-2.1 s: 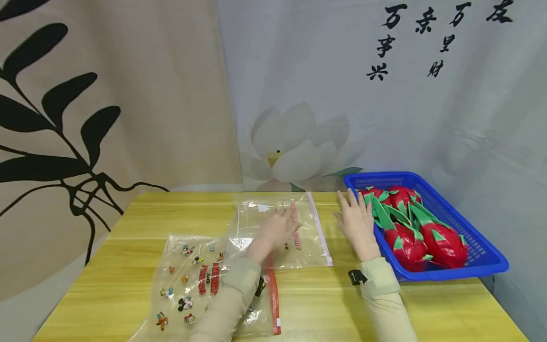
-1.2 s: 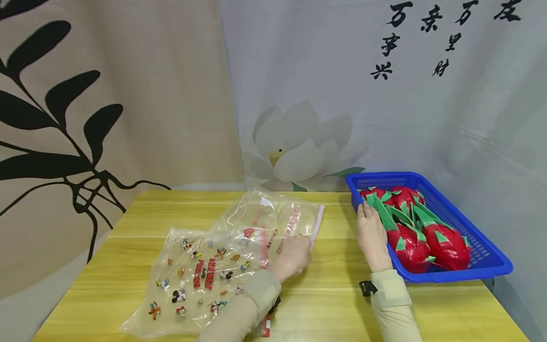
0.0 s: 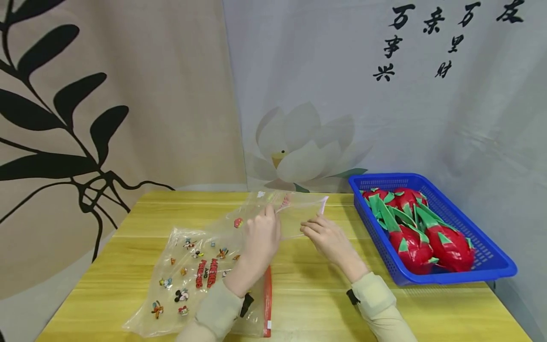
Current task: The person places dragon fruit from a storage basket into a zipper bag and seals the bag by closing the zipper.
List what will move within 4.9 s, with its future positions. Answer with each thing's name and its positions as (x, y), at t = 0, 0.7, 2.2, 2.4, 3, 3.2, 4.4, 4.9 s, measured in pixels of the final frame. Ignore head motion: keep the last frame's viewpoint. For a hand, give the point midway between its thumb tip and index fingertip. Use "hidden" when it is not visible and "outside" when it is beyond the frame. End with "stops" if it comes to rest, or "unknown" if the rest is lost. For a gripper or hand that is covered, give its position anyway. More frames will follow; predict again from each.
red dragon fruit with green leaves: (450, 247) (450, 247) (450, 247) (450, 246) (449, 240) (452, 235) (379, 206) (330, 223)
left hand: (268, 216) (258, 196) (264, 202) stops
right hand: (299, 231) (298, 234) (418, 218) (434, 233) (434, 235) (439, 232) (365, 211) (324, 229)

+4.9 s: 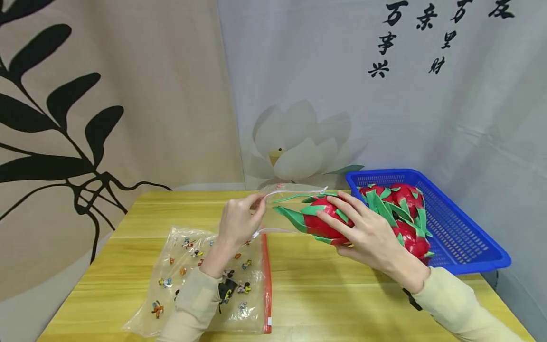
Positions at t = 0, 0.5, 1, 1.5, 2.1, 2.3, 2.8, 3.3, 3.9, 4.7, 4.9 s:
red dragon fruit with green leaves: (327, 219) (305, 224) (293, 225) (299, 212) (297, 207) (293, 212) (290, 206) (293, 204) (291, 199) (284, 206) (285, 208)
left hand: (261, 198) (269, 200) (270, 203) (266, 200) (269, 184) (271, 184) (263, 198) (265, 201) (261, 191) (252, 174) (249, 173)
right hand: (322, 225) (298, 234) (285, 236) (292, 217) (286, 218) (284, 224) (283, 206) (283, 197) (280, 194) (276, 215) (276, 217)

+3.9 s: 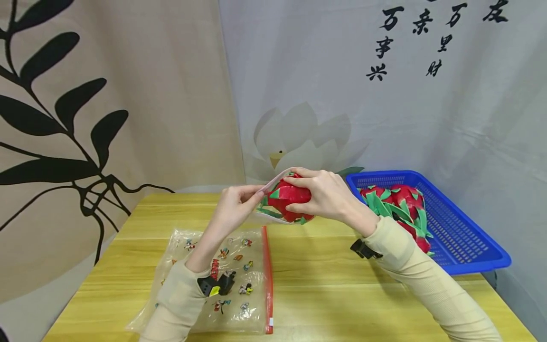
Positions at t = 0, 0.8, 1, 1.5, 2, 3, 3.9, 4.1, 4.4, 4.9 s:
clear zipper bag with pink zip: (272, 202) (266, 202) (265, 203) (263, 205) (271, 207) (278, 214) (283, 217) stops
red dragon fruit with green leaves: (291, 199) (284, 206) (285, 207) (286, 210) (283, 215) (286, 232) stops
red dragon fruit with green leaves: (416, 241) (416, 241) (416, 241) (416, 241) hidden hidden (409, 242) (409, 241) (407, 240) (399, 215)
left hand: (262, 191) (253, 175) (250, 174) (247, 171) (248, 167) (265, 171) (270, 178) stops
right hand: (281, 194) (277, 215) (276, 217) (280, 218) (293, 202) (317, 199) (389, 231) (391, 236) (391, 238) (387, 216)

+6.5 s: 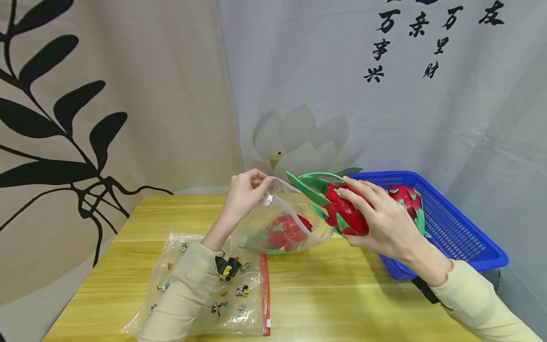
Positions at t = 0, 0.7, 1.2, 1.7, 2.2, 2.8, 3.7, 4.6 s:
red dragon fruit with green leaves: (347, 208) (332, 215) (321, 215) (306, 214) (299, 211) (295, 214) (290, 214) (281, 216)
left hand: (267, 180) (270, 189) (264, 199) (261, 193) (254, 193) stops
right hand: (335, 213) (316, 220) (307, 224) (295, 222) (290, 215) (280, 224) (277, 223) (264, 224)

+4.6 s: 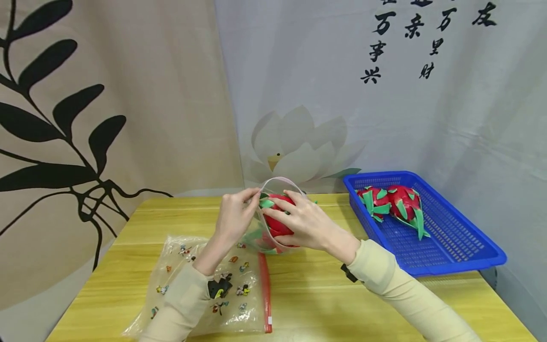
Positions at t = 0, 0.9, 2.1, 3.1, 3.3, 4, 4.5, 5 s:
clear zipper bag with pink zip: (277, 220) (277, 220) (276, 219) (275, 212) (273, 212) (281, 226) (282, 237) (284, 240)
left hand: (256, 191) (255, 190) (250, 188) (234, 189) (229, 188) (242, 232) (229, 257) (231, 268)
right hand: (264, 224) (257, 224) (305, 220) (317, 190) (319, 186) (334, 204) (340, 228) (306, 249)

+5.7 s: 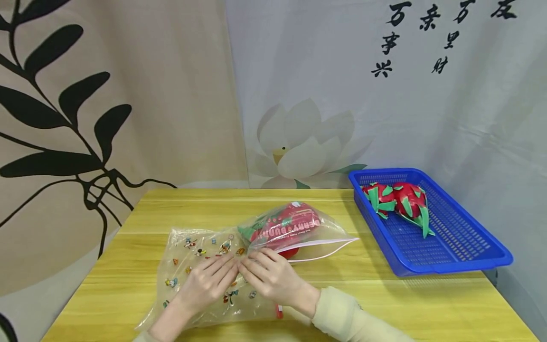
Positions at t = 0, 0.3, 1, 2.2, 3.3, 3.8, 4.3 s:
clear zipper bag with pink zip: (291, 235) (291, 235) (289, 236) (286, 237) (290, 232) (294, 228) (283, 211)
left hand: (232, 265) (232, 265) (227, 264) (232, 268) (288, 250) (283, 239) (271, 219)
right hand: (236, 267) (237, 269) (273, 257) (344, 241) (372, 224) stops

